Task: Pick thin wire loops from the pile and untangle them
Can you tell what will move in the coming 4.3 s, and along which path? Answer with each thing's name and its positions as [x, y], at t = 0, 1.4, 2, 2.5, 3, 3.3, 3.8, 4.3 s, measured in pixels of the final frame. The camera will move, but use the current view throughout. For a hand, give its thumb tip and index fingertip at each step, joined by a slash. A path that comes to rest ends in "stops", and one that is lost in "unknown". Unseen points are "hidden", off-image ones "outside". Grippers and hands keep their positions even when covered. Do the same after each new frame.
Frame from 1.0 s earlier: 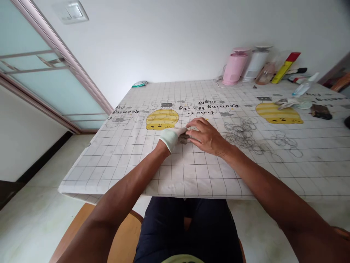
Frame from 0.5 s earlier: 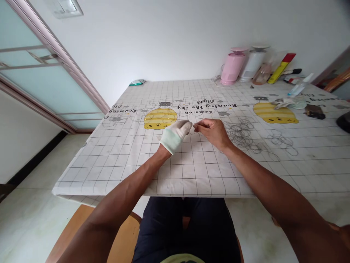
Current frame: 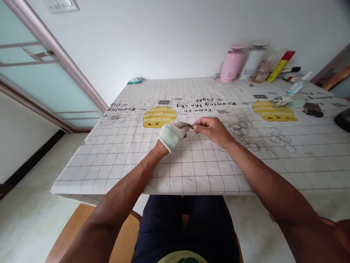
thin wire loop: [192, 127] [187, 130] [185, 131] [194, 126] [192, 127] stops
left hand: [188, 127]/[193, 130] [186, 129]/[189, 134] [183, 127]/[189, 127] [191, 124]/[191, 125] [185, 124]/[190, 124] [187, 127]/[192, 131] [189, 130]/[192, 137] [189, 130]/[193, 135]
right hand: [193, 127]/[193, 129] [189, 134]/[185, 138] [184, 136]/[185, 139] [194, 123]/[194, 127] [195, 119]/[193, 128] [191, 125]/[191, 130] [193, 128]/[195, 136] [193, 126]/[197, 134]

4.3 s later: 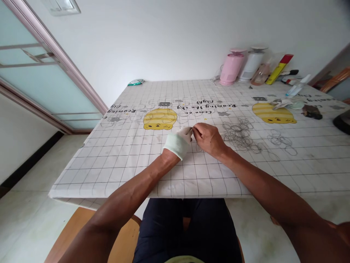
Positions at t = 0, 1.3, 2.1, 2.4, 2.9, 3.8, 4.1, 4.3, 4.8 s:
thin wire loop: [192, 129] [194, 133] [194, 132] [195, 136] [198, 133] [203, 134] [203, 132] [202, 131] [195, 132]
left hand: [190, 132]/[194, 137] [192, 132]/[193, 139] [190, 132]/[192, 136] [192, 134]/[194, 137] [195, 132]/[196, 135] [203, 139]/[204, 135] [207, 143]/[208, 143] [203, 138]/[205, 140] [201, 135]/[203, 140]
right hand: [194, 128]/[199, 137] [195, 133]/[196, 136] [197, 131]/[194, 134] [200, 134]/[196, 138] [200, 128]/[199, 129] [203, 119]/[205, 128] [202, 118]/[202, 126] [209, 111]/[201, 122] [195, 131]/[194, 132]

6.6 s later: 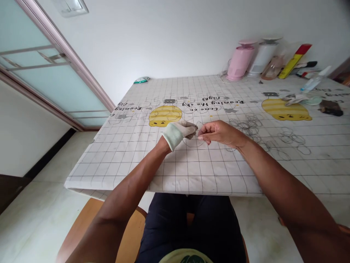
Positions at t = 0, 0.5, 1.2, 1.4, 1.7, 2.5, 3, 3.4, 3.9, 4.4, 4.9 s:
thin wire loop: [197, 133] [194, 128] [195, 128] [194, 127] [198, 126] [194, 127] [193, 127] [193, 126] [198, 123] stops
left hand: [196, 129]/[197, 129] [190, 121]/[191, 124] [192, 124]/[194, 125] [192, 123]/[193, 124] [195, 126]/[195, 131] [191, 121]/[190, 123] [192, 121]/[191, 123] [193, 120]/[190, 123] [201, 123]/[200, 131] [198, 131]/[201, 137] [195, 124]/[196, 128]
right hand: [199, 138]/[200, 138] [199, 129]/[200, 131] [198, 129]/[205, 135] [198, 128]/[205, 133] [203, 124]/[201, 118] [198, 130]/[199, 131] [196, 127]/[200, 132] [197, 127]/[199, 132] [201, 121]/[200, 126] [202, 122]/[197, 121] [203, 127]/[196, 126]

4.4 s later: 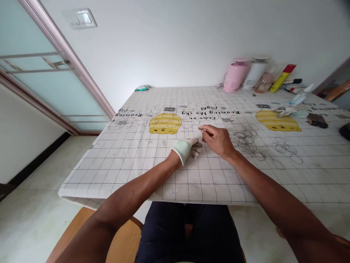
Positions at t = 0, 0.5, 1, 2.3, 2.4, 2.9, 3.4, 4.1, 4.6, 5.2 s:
thin wire loop: [197, 132] [196, 133] [192, 138] [192, 134] [193, 134] [200, 132] [194, 136] [192, 135] [196, 133] [203, 130]
left hand: [198, 139]/[200, 145] [195, 133]/[196, 136] [195, 132]/[193, 135] [193, 130]/[192, 132] [193, 129]/[191, 132] [202, 133]/[202, 139] [191, 129]/[190, 123] [187, 124]/[190, 127] [191, 132]/[194, 136] [186, 129]/[188, 137]
right hand: [202, 131]/[197, 130] [202, 135]/[196, 135] [197, 141]/[191, 144] [197, 137]/[193, 139] [198, 136]/[194, 139] [204, 130]/[201, 133] [200, 139]/[196, 142] [198, 136]/[197, 139] [201, 133]/[200, 136] [210, 128]/[209, 131]

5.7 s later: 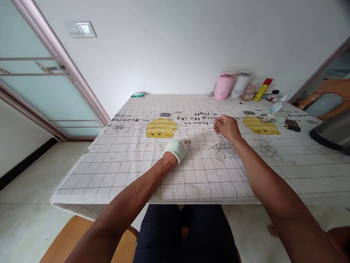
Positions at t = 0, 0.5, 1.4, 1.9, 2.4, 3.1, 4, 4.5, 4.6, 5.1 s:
thin wire loop: [209, 127] [196, 130] [197, 132] [197, 132] hidden hidden hidden hidden hidden hidden
pile of thin wire loops: [230, 147] [230, 147] [249, 153] [265, 155] [261, 152] stops
thin wire loop: hidden hidden hidden [219, 151] [221, 151] [218, 151] [213, 143] [211, 142] stops
right hand: [214, 122]/[214, 124] [199, 126]/[200, 129] [228, 145]/[226, 138] [237, 145]/[236, 140] [227, 154]/[229, 156] [220, 152]/[222, 152] [219, 142]/[221, 143] [222, 143]/[224, 145] [221, 144]/[223, 146] [218, 147]/[220, 149]

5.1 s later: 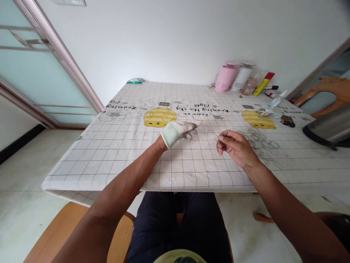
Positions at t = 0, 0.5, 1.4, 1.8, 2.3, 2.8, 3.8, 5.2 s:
thin wire loop: [209, 133] [201, 137] [197, 132] [197, 132] [196, 132] [191, 130] [194, 134] [197, 134]
left hand: [195, 126]/[196, 127] [199, 126]/[199, 128] [189, 125]/[191, 118] [189, 126]/[192, 125] [186, 124]/[188, 123] [191, 127]/[190, 131] [193, 126]/[189, 132] [190, 129]/[193, 132]
right hand: [220, 137]/[221, 139] [204, 137]/[206, 140] [198, 122]/[199, 124] [202, 117]/[199, 127] [203, 120]/[200, 120] [194, 132]/[189, 131] [199, 125]/[197, 130] [199, 126]/[200, 127]

